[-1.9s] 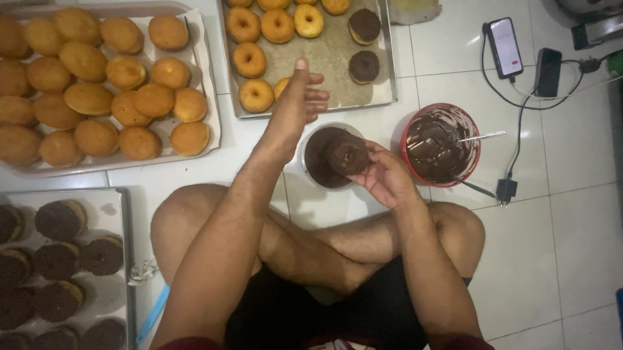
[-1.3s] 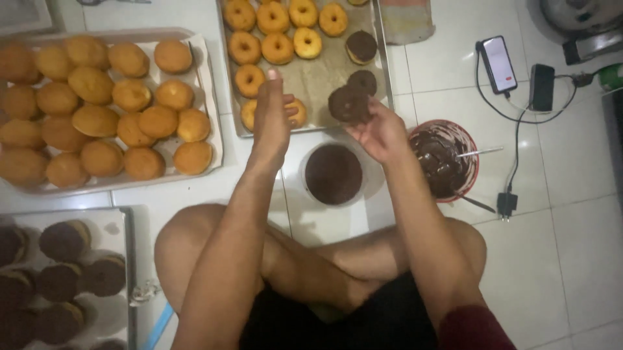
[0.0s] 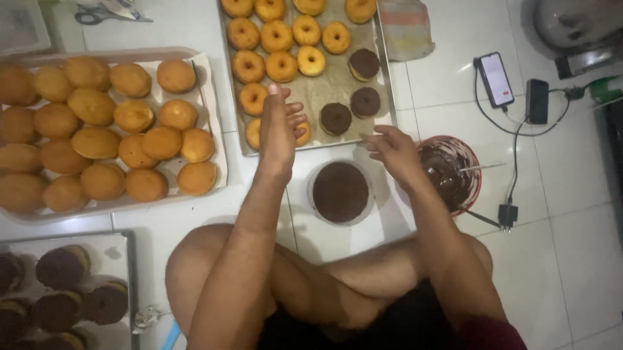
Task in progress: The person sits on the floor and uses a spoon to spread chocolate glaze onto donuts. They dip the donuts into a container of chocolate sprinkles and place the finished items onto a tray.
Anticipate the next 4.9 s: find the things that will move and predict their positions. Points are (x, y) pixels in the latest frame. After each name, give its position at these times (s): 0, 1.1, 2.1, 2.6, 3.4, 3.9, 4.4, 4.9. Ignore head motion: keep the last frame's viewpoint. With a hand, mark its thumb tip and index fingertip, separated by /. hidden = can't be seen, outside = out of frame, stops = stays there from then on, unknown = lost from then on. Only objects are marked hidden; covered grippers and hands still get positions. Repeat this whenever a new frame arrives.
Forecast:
golden ring donut: (311, 60) (311, 60) (332, 83) (357, 157) (381, 154) (434, 232) (509, 246) (417, 186)
red bowl of chocolate glaze: (443, 175) (443, 175) (443, 175) (443, 175) (430, 182) (415, 197) (415, 213) (418, 208)
left hand: (270, 90)/(290, 94) (333, 165)/(318, 158) (321, 107)/(305, 104) (355, 149)/(352, 138) (366, 147)/(382, 121) (426, 248)/(440, 193) (505, 261)/(492, 187) (411, 170)/(416, 162)
right hand: (376, 141)/(373, 130) (406, 136)/(404, 127) (338, 85)/(343, 73) (474, 192)/(479, 180) (467, 183)/(465, 173) (452, 196)/(448, 178) (452, 223)/(458, 209) (450, 243)/(447, 243)

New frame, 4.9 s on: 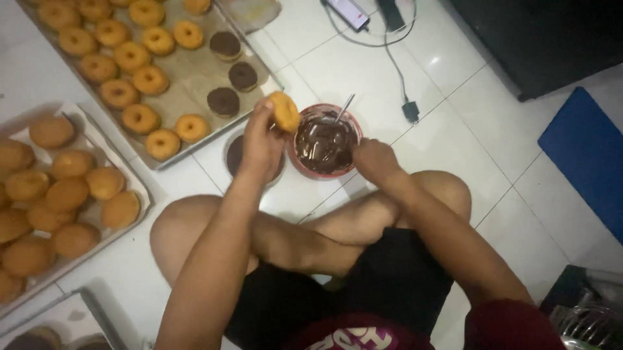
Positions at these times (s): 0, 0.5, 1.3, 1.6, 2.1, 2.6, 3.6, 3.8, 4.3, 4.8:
golden ring donut: (282, 112) (304, 111) (302, 112) (301, 111) (299, 111) (315, 124) (324, 113) (325, 112) (323, 114) (318, 111)
metal spoon with dark handle: hidden hidden (343, 160) (356, 156) (347, 160) (365, 140) (360, 130) (362, 131) (356, 142) (354, 139)
left hand: (272, 102)/(278, 96) (324, 119)/(300, 94) (306, 110)/(297, 100) (302, 106)/(295, 96) (289, 102)/(295, 91) (299, 110)/(313, 104) (295, 96)/(329, 95) (296, 94)/(329, 96) (289, 94)/(325, 98) (287, 97)/(317, 97)
right hand: (362, 154)/(363, 156) (364, 151)/(364, 150) (352, 160)/(348, 159) (372, 161)/(364, 160) (356, 159)/(349, 159) (377, 152)/(371, 147) (365, 136)/(364, 131) (367, 138)/(366, 132) (362, 148)/(360, 143) (362, 150)/(363, 145)

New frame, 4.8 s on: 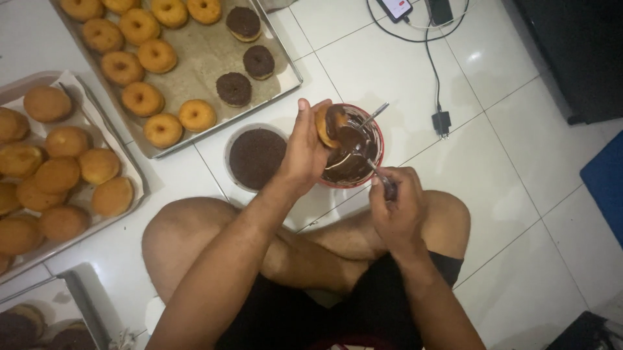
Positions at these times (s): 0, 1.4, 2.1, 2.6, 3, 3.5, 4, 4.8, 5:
golden ring donut: (332, 126) (336, 125) (339, 132) (347, 145) (349, 147) (352, 139) (349, 139) (354, 136) (355, 137)
metal spoon with dark handle: (371, 163) (379, 151) (386, 145) (389, 145) (390, 146) (402, 143) (392, 146) (408, 147) (405, 150)
left hand: (298, 104)/(334, 103) (291, 105)/(335, 103) (298, 102)/(344, 106) (305, 99)/(358, 124) (309, 99)/(362, 131) (312, 102)/(367, 115) (321, 110)/(362, 111) (312, 110)/(366, 109) (307, 114)/(367, 112)
right hand: (378, 176)/(380, 171) (387, 163)/(388, 158) (395, 155)/(394, 149) (407, 155)/(404, 150) (410, 155)/(407, 152) (419, 152)/(416, 149) (412, 153)/(406, 152) (427, 159)/(422, 156) (422, 160)/(416, 157)

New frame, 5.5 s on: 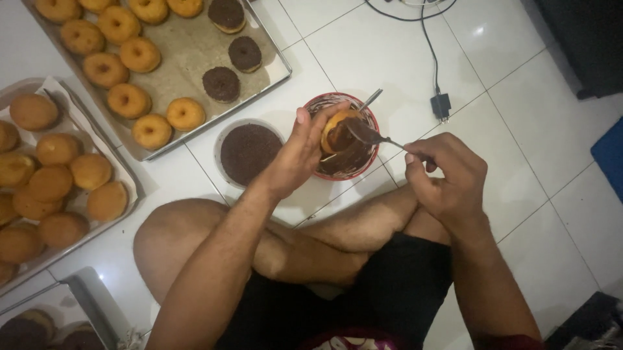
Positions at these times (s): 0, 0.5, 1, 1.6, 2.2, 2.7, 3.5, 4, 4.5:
golden ring donut: (343, 132) (333, 123) (329, 119) (335, 118) (330, 114) (333, 114) (331, 116) (328, 114) (317, 113)
metal spoon with dark handle: (390, 142) (366, 156) (365, 147) (371, 152) (361, 144) (373, 137) (367, 140) (366, 139) (357, 141)
left hand: (294, 115)/(353, 105) (291, 103)/(338, 94) (285, 104)/(337, 94) (294, 110)/(332, 93) (298, 123)/(314, 90) (302, 126)/(318, 90) (283, 121)/(315, 88) (277, 115)/(321, 88) (273, 115)/(308, 93)
right hand: (408, 151)/(405, 148) (379, 169)/(375, 158) (376, 158)/(371, 147) (384, 164)/(378, 153) (374, 157)/(367, 145) (382, 149)/(377, 135) (376, 155)/(371, 141) (377, 151)/(372, 139) (369, 158)/(363, 146)

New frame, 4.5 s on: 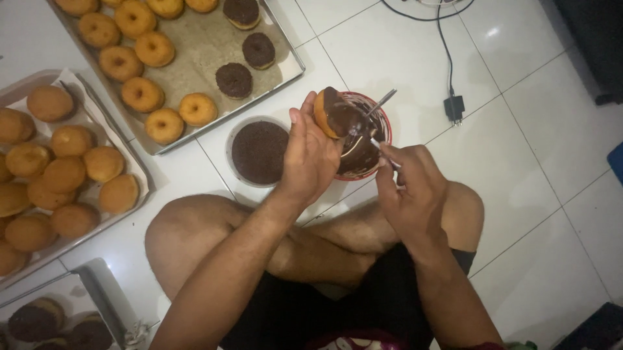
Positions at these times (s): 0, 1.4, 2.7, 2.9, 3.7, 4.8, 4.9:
golden ring donut: (334, 113) (350, 119) (358, 127) stops
metal spoon with dark handle: (374, 142) (403, 126) (409, 150) (400, 146) (413, 144) (402, 147) (399, 161)
left hand: (291, 113)/(325, 92) (301, 124)/(347, 88) (318, 120)/(360, 100) (309, 119)/(360, 99) (295, 113)/(362, 96) (287, 110)/(360, 93) (286, 111)/(359, 92)
right hand: (385, 159)/(380, 147) (423, 137)/(414, 131) (436, 162)/(423, 155) (422, 157)/(413, 151) (430, 157)/(422, 148) (417, 162)/(412, 152) (407, 169)/(403, 158)

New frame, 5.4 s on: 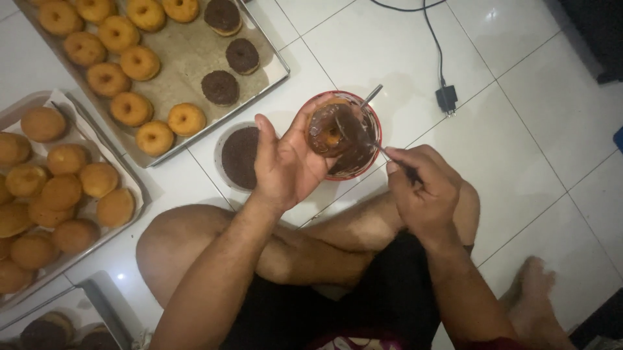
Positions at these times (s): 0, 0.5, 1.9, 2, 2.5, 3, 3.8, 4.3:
metal spoon with dark handle: (378, 147) (380, 145) (390, 148) (390, 147) (390, 136) (395, 139) (378, 144) (379, 127)
left hand: (253, 117)/(333, 91) (247, 118)/(333, 91) (256, 88)/(340, 110) (260, 88)/(342, 112) (264, 91)/(344, 118) (261, 92)/(344, 116) (264, 98)/(336, 105) (267, 99)/(340, 108)
right hand: (390, 159)/(385, 151) (395, 157)/(387, 149) (412, 148)/(406, 146) (411, 146)/(405, 144) (410, 135)/(406, 131) (415, 141)/(411, 136) (395, 150)/(388, 145) (395, 134)/(393, 132)

